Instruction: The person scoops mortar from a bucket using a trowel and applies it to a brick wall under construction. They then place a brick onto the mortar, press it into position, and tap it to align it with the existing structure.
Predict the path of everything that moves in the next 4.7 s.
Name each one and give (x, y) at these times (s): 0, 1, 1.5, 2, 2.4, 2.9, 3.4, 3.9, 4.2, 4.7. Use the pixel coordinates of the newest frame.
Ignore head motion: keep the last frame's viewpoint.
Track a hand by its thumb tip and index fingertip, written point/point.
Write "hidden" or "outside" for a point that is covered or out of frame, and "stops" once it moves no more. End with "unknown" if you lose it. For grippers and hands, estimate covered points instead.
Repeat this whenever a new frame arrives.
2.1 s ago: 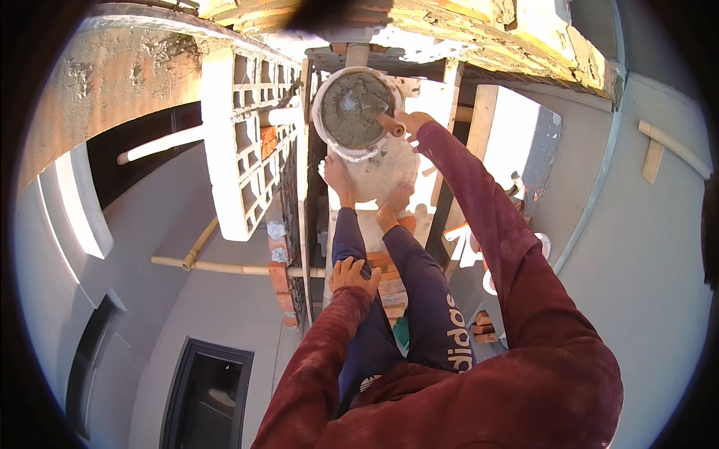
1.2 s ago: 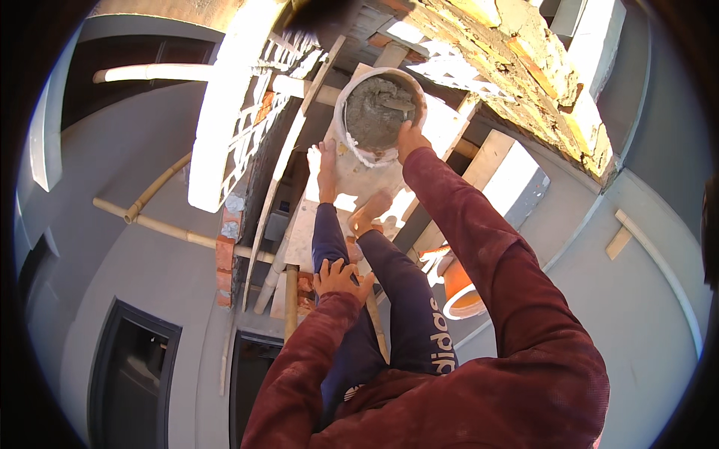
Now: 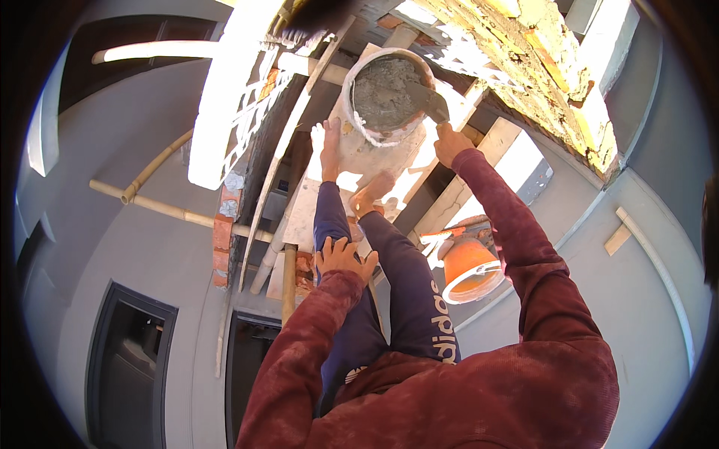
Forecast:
steel trowel with wooden handle: (434, 107) (402, 120) (407, 99) (391, 105) (404, 107) (440, 96) (389, 107) (395, 117) (413, 118) outside
left hand: (375, 258)/(355, 247) (370, 260)/(351, 247) (370, 260)/(353, 248) (367, 264)/(349, 252) (365, 260)/(347, 247) (366, 263)/(346, 251) (363, 264)/(347, 251) (357, 264)/(340, 252) (359, 262)/(343, 249) (373, 248)/(353, 236)
right hand: (440, 141)/(442, 132) (444, 135)/(416, 139) (404, 129)/(410, 117) (416, 123)/(397, 121) (413, 132)/(410, 139) (447, 135)/(451, 129) (392, 135)/(394, 131) (401, 148)/(405, 135) (422, 163)/(424, 150) (548, 67)/(551, 57)

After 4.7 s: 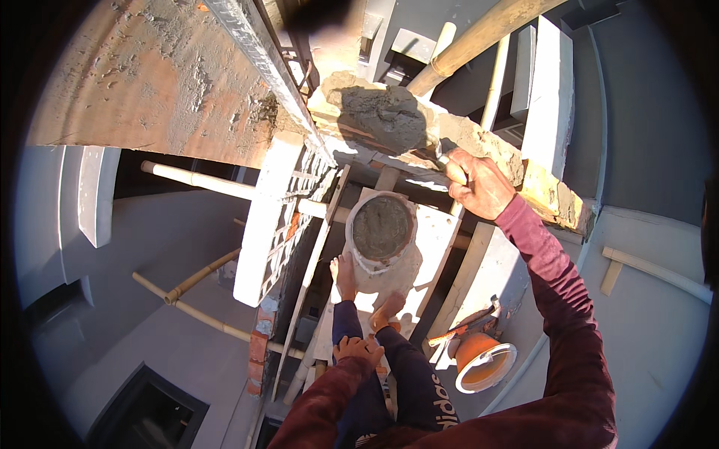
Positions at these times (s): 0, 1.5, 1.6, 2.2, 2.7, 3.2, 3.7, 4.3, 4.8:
steel trowel with wooden handle: (413, 132) (360, 116) (359, 117) (429, 153) (415, 227) (393, 245) (385, 237) (395, 244) (449, 170)
left hand: (382, 351)/(367, 344) (379, 353)/(366, 351) (377, 353)/(365, 351) (377, 360)/(366, 349) (382, 362)/(368, 351) (377, 360)/(366, 350) (374, 367)/(366, 357) (369, 366)/(362, 355) (376, 352)/(363, 343)
right hand: (462, 183)/(462, 176) (380, 141)/(387, 142) (380, 143)/(387, 144) (448, 201)/(452, 198) (421, 246)/(424, 245) (398, 264)/(401, 260) (386, 259)/(391, 260) (407, 270)/(406, 260) (484, 223)/(480, 212)

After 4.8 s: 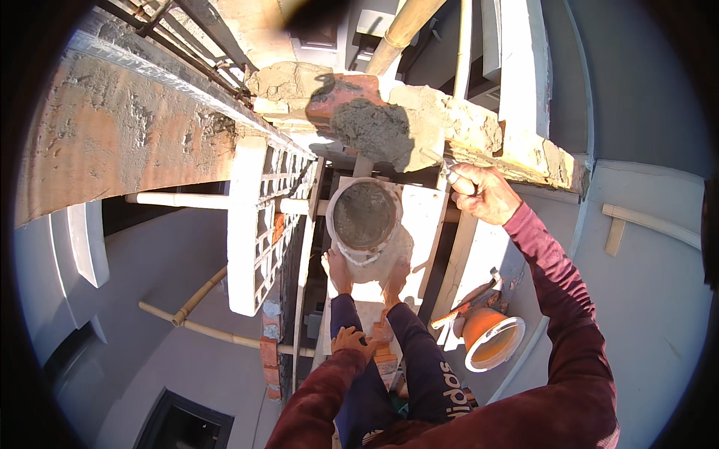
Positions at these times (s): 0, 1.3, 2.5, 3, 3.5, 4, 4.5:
steel trowel with wooden handle: (413, 146) (338, 138) (377, 222) (377, 136) (334, 117) (335, 122) (326, 111)
right hand: (461, 197)/(455, 186) (342, 185)/(352, 181) (393, 245)/(396, 240) (415, 196)/(413, 172) (363, 166)/(367, 146) (358, 172)/(367, 152) (354, 146)/(367, 146)

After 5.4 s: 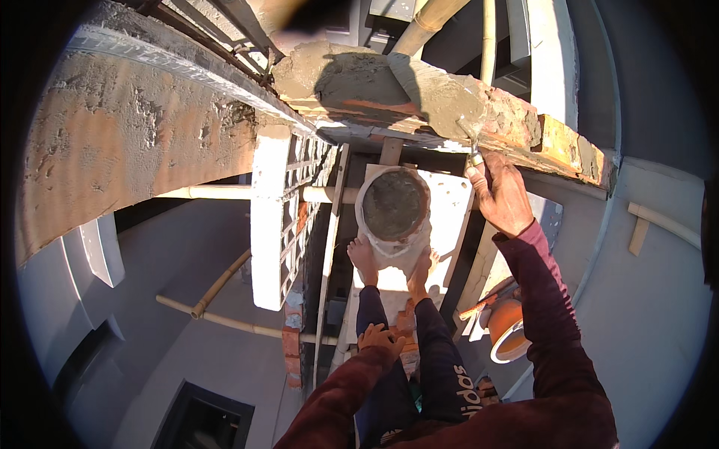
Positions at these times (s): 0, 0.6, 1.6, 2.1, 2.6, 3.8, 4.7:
steel trowel with wooden handle: (452, 110) (415, 203) (393, 215) (422, 221) (465, 96) (494, 119) (406, 210)
right hand: (475, 169)/(483, 151) (429, 221)/(431, 220) (401, 237)/(408, 238) (448, 249)/(447, 238) (488, 148)/(491, 122) (504, 181)/(507, 170) (422, 228)/(425, 228)

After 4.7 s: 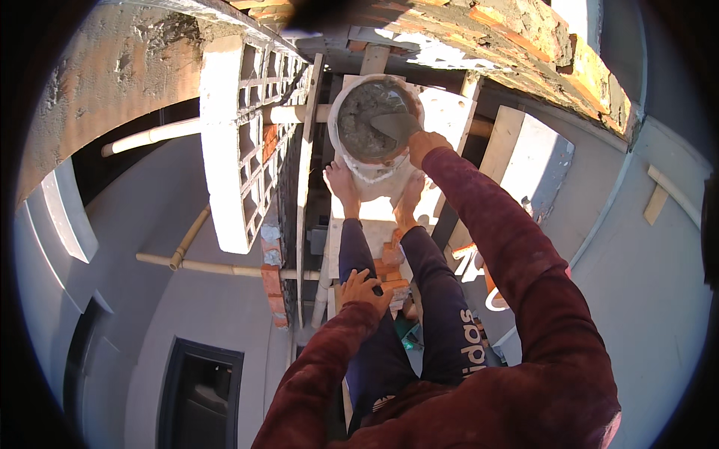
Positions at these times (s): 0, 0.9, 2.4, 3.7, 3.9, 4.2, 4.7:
steel trowel with wooden handle: (397, 127) (406, 136) outside (388, 141) (379, 135) (395, 138) (523, 57)
right hand: (415, 149)/(419, 149) (431, 172)/(432, 165) (447, 67)/(462, 68) (392, 156)/(397, 165) (389, 152)/(392, 161) (412, 161)/(410, 163) (551, 134)/(554, 103)

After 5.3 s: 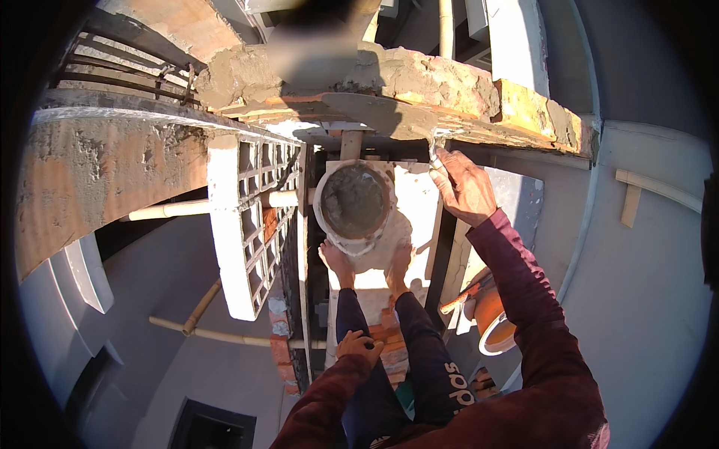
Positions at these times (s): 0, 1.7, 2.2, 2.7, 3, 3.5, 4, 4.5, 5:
steel trowel with wooden handle: (407, 121) (365, 216) stops
red clay brick: hidden (391, 383) (371, 341) (382, 369) (451, 358) (294, 78) (229, 74) (220, 74) (217, 75)
left hand: (382, 346)/(372, 343) (325, 342)/(329, 313) (332, 340)/(337, 316) (343, 345)/(342, 322) (346, 346)/(340, 326) (395, 337)/(380, 315) (404, 332)/(390, 321) (400, 329)/(386, 319) (398, 330)/(384, 320)
right hand: (438, 172)/(442, 147) (390, 380)/(395, 379) (368, 342)/(367, 352) (377, 371)/(389, 365) (439, 378)/(470, 343) (357, 131)/(297, 42) (265, 87)/(223, 48) (254, 86)/(210, 54) (253, 94)/(215, 64)

